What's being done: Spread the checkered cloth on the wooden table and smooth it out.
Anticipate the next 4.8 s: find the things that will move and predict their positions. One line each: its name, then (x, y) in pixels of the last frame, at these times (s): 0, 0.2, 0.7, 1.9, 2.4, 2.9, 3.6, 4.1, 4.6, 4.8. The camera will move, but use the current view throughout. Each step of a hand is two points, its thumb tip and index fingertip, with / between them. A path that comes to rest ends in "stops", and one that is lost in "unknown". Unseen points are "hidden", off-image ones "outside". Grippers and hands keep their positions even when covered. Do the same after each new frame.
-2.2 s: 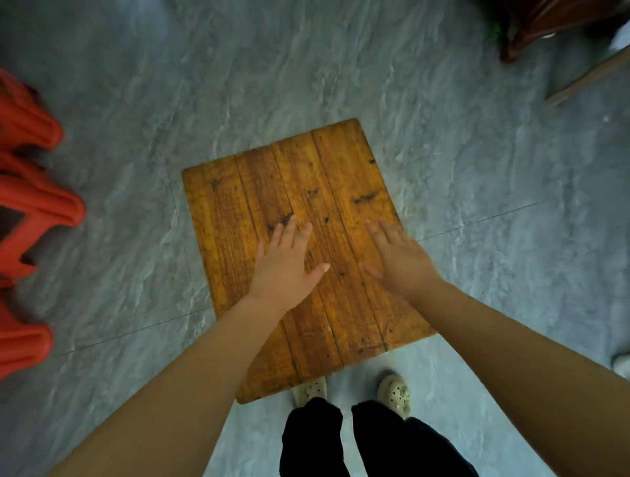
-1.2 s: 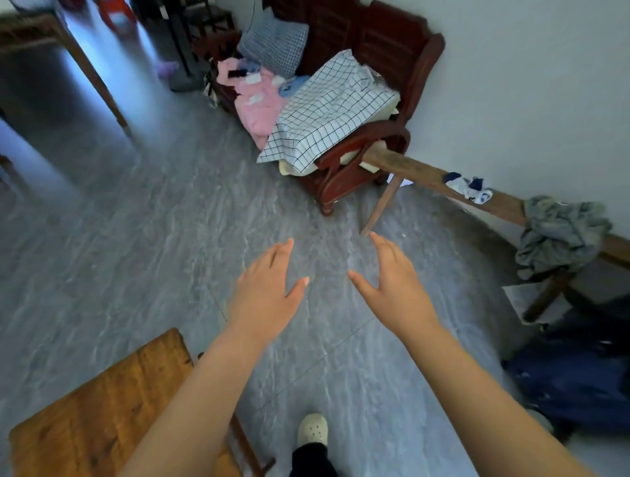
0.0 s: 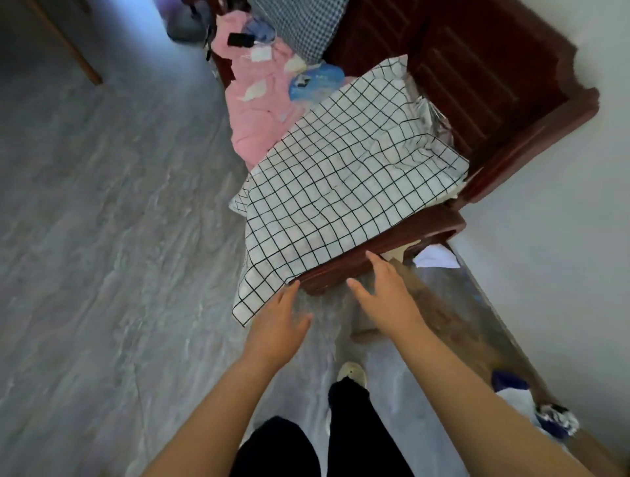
white checkered cloth: (345, 177) (345, 177) (345, 177) (346, 195) (345, 194) (339, 191) (250, 346) outside outside outside
left hand: (310, 309)/(296, 275) (319, 283)/(304, 260) (336, 272)/(328, 252) (321, 257)/(324, 254) (301, 259)/(303, 258) (262, 283)/(262, 285) outside outside unknown
right hand: (349, 277)/(368, 249) (352, 246)/(365, 231) (357, 237)/(369, 225) (371, 235)/(370, 234) (398, 208)/(394, 214) (391, 232)/(394, 226) (279, 356)/(285, 361) outside outside outside

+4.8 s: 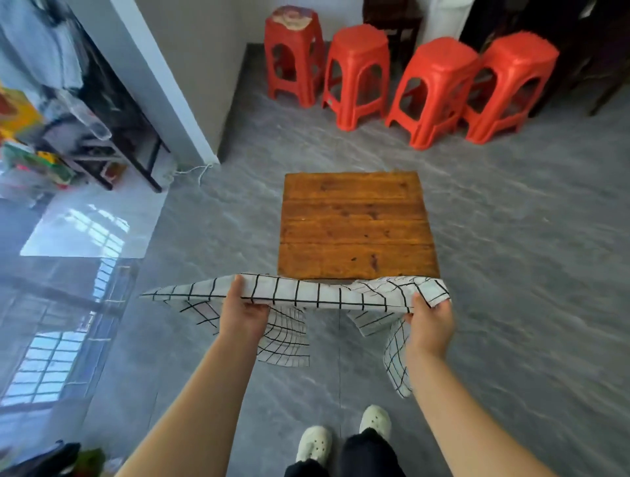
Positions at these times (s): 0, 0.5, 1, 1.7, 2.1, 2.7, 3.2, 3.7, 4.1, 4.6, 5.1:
white checkered cloth: (315, 298) (345, 277) (341, 239) (346, 233) (348, 245) (345, 248) (337, 240) stops
left hand: (247, 273)/(252, 273) (281, 250)/(284, 254) (286, 194)/(285, 206) (299, 175)/(300, 182) (305, 186)/(305, 193) (312, 190)/(313, 198) (368, 224)/(359, 214) (380, 236)/(364, 219) (416, 239)/(395, 234) (413, 241)/(397, 235) (419, 237)/(412, 234)
right hand: (417, 295)/(420, 288) (433, 250)/(432, 248) (409, 202)/(408, 207) (391, 184)/(389, 180) (385, 191)/(383, 189) (382, 189)/(379, 194) (378, 213)/(385, 205) (395, 222)/(385, 216) (408, 222)/(391, 221) (415, 198)/(401, 203) (400, 193)/(392, 203)

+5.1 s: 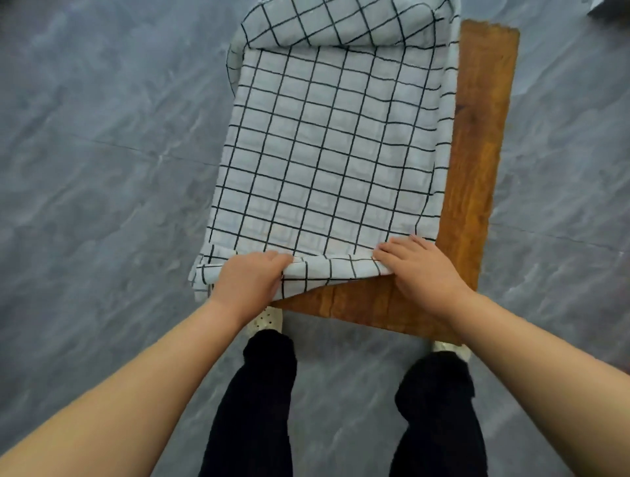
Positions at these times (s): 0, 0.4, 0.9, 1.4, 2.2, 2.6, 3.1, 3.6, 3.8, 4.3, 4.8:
white checkered cloth: (330, 143) (328, 154) (318, 179) (320, 191) (333, 198) (332, 210) (332, 224) (332, 218) (334, 216) (339, 223) (345, 222)
left hand: (270, 276)/(285, 265) (294, 338)/(302, 318) (331, 379)/(328, 354) (421, 388)/(410, 362) (468, 273)/(440, 261) (453, 223)/(431, 232) (489, 58)/(427, 77) (479, 82)/(455, 76) (516, 86)/(507, 85) (490, 60)/(453, 63) (476, 49)/(434, 80)
right hand: (407, 283)/(382, 255) (423, 257)/(392, 240) (444, 262)/(411, 262) (503, 192)/(452, 212) (493, 224)/(457, 220) (411, 47)/(382, 42) (448, 16)/(410, 33) outside outside outside/(471, 8) (366, 8)/outside

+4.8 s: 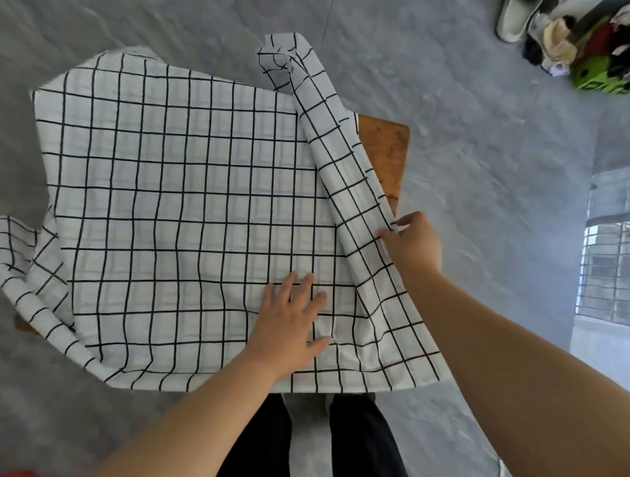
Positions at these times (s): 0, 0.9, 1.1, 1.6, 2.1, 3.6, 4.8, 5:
white checkered cloth: (207, 226) (259, 241) (266, 246) (246, 235) (243, 235) (311, 193) (272, 193) (258, 202)
left hand: (329, 338)/(316, 302) (372, 341)/(382, 297) (354, 275)/(350, 229) (339, 266)/(336, 226) (340, 265)/(335, 227) (411, 163)/(406, 114) (387, 172)/(380, 135) (387, 172)/(381, 135)
right hand: (382, 227)/(396, 224) (439, 293)/(456, 292) (425, 236)/(469, 204) (352, 222)/(358, 166) (376, 201)/(362, 171) (484, 122)/(486, 128) (425, 120)/(457, 106) (444, 142)/(462, 161)

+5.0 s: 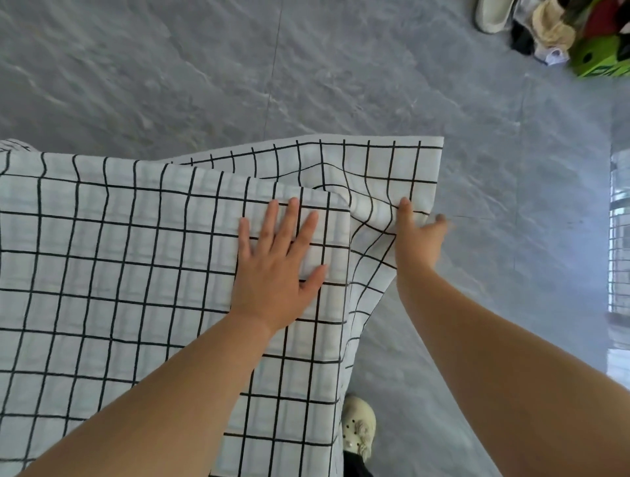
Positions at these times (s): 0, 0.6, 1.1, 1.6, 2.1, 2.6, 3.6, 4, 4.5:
white checkered cloth: (167, 310) (176, 309) (168, 313) (165, 304) (163, 286) (179, 265) (205, 253) (197, 253) (198, 278)
right hand: (403, 200)/(434, 213) (411, 190)/(414, 206) (336, 208)/(337, 188) (319, 164)/(320, 181) (349, 150)/(358, 148) (349, 136)/(368, 150) (410, 128)/(422, 147) (407, 181)/(437, 178) (411, 201)/(408, 212)

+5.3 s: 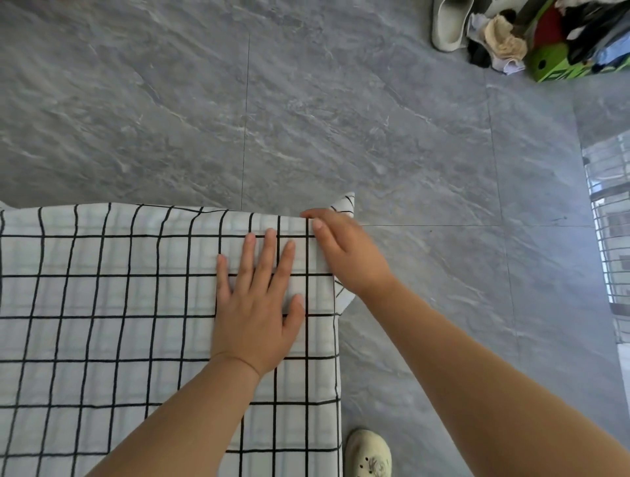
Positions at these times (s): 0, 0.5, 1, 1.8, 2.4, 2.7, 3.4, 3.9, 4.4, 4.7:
white checkered cloth: (162, 339) (162, 339) (162, 339) (260, 315) (254, 326) (273, 321) (260, 355) (240, 355) (218, 369) (208, 357)
left hand: (296, 292)/(285, 242) (274, 301)/(279, 275) outside outside outside outside outside outside outside outside
right hand: (314, 220)/(303, 213) (307, 288)/(290, 265) (163, 405)/(136, 361) outside outside outside outside outside outside outside

